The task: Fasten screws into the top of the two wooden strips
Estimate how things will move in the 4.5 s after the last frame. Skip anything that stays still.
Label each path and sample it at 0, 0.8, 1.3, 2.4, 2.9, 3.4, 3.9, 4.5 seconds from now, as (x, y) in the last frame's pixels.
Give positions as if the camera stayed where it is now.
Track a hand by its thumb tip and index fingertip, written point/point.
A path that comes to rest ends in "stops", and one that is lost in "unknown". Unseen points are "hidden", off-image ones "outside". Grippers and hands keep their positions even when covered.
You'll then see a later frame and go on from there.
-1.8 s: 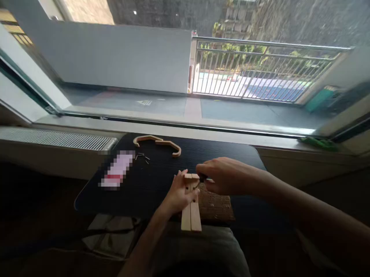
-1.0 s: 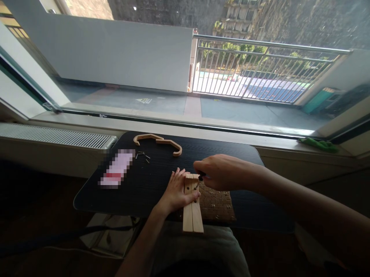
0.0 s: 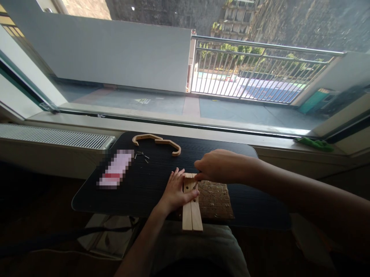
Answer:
right hand: (197, 177)/(204, 178) (203, 174)/(197, 178) (193, 175)/(196, 177) (199, 178)/(196, 179) (192, 183)/(197, 176) (203, 180)/(196, 179) (203, 181)/(202, 180) (202, 180)/(202, 183)

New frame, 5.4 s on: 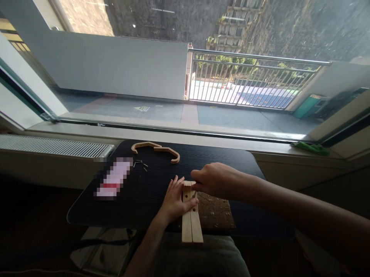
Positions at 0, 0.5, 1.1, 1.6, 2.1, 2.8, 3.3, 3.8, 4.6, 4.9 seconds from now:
right hand: (193, 186)/(199, 184) (198, 190)/(198, 189) (195, 184)/(200, 180) (193, 184)/(194, 183) (201, 195)/(193, 190) (191, 186)/(193, 182) (201, 190)/(193, 189) (196, 185)/(198, 182) (198, 195)/(195, 191) (199, 191)/(194, 190)

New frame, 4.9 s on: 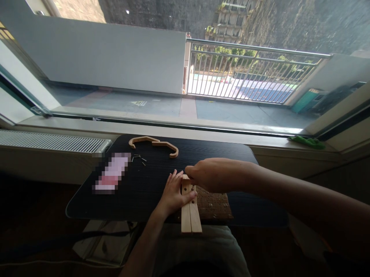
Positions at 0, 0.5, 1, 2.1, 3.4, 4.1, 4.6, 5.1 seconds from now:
right hand: (198, 184)/(193, 183) (192, 176)/(197, 173) (199, 178)/(195, 180) (196, 180)/(195, 178) (195, 179)/(195, 177) (190, 173)/(201, 173) (192, 175)/(198, 177) (196, 179)/(196, 178)

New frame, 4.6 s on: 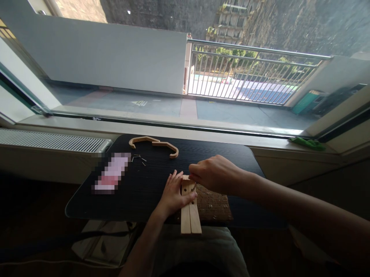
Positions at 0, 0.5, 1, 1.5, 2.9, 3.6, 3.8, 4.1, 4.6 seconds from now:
black-handled screwdriver: (196, 182) (196, 183) (197, 179) (195, 182) (196, 180) (203, 180) (212, 172) (216, 177) hidden
small metal screw: hidden hidden hidden hidden (193, 188) (194, 188) (193, 185) (180, 183) (177, 183)
left hand: (194, 195)/(188, 177) (194, 194)/(187, 177) (194, 194)/(188, 177) (194, 194)/(188, 177) (192, 191)/(185, 175) (192, 190)/(195, 193) (192, 187)/(194, 190) (175, 183)/(177, 184) (173, 184)/(177, 184)
right hand: (192, 176)/(198, 177) (197, 180)/(197, 178) (190, 179)/(196, 176) (195, 183)/(197, 182) (198, 184)/(197, 183) (203, 184)/(202, 183) (212, 176)/(208, 174) (218, 174)/(220, 176) (199, 181)/(194, 171)

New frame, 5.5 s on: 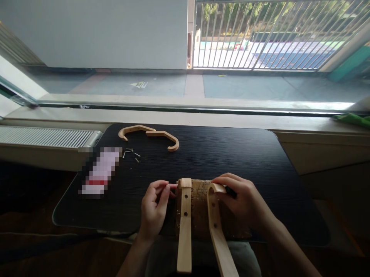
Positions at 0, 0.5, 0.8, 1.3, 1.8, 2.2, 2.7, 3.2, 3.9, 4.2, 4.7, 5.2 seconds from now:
black-handled screwdriver: hidden hidden hidden hidden hidden hidden hidden hidden hidden (258, 209) (204, 196) (204, 194)
curved wooden strip with two holes: (216, 231) (206, 226) (200, 225) stops
small metal screw: (176, 186) (173, 188) (173, 187) (183, 196) (192, 196) (195, 194) (198, 195) stops
left hand: (169, 187)/(167, 184) (173, 189)/(174, 188) (172, 189)/(171, 186) (179, 200)/(182, 196) (187, 198)/(194, 199) (190, 196)/(197, 197) (195, 197)/(201, 196) (195, 199)/(200, 201) (194, 197)/(201, 198) (195, 197)/(201, 198) (194, 196)/(200, 200) (194, 196)/(202, 197)
right hand: (218, 190)/(210, 186) (208, 184)/(200, 181) (204, 185)/(194, 180) (200, 188)/(196, 172) (205, 214)/(202, 188) (203, 215)/(201, 189) (200, 213)/(202, 192) (200, 210)/(201, 191) (202, 206)/(200, 187) (253, 178)/(249, 209) (232, 162)/(221, 191) (227, 159)/(220, 187)

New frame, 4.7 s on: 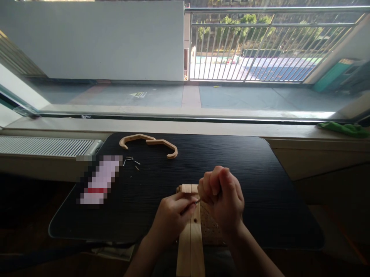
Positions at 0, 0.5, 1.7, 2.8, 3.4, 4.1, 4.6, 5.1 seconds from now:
black-handled screwdriver: (202, 199) (202, 197) (198, 200) hidden hidden (195, 203) (202, 195) (198, 208)
small metal screw: (197, 202) (197, 201) (196, 202) hidden hidden (194, 210) hidden hidden
left hand: (193, 202)/(199, 205) (193, 202)/(200, 202) (193, 202)/(198, 208) (191, 202)/(195, 212) (189, 205)/(193, 214) (183, 207)/(190, 207) (197, 201)/(193, 209) (191, 204)/(196, 207)
right hand: (225, 167)/(217, 194) (221, 164)/(216, 191) (214, 173)/(210, 198) (202, 182)/(202, 206) (202, 181)/(202, 207) (189, 187)/(188, 195) (190, 196)/(192, 199) (204, 213)/(192, 213)

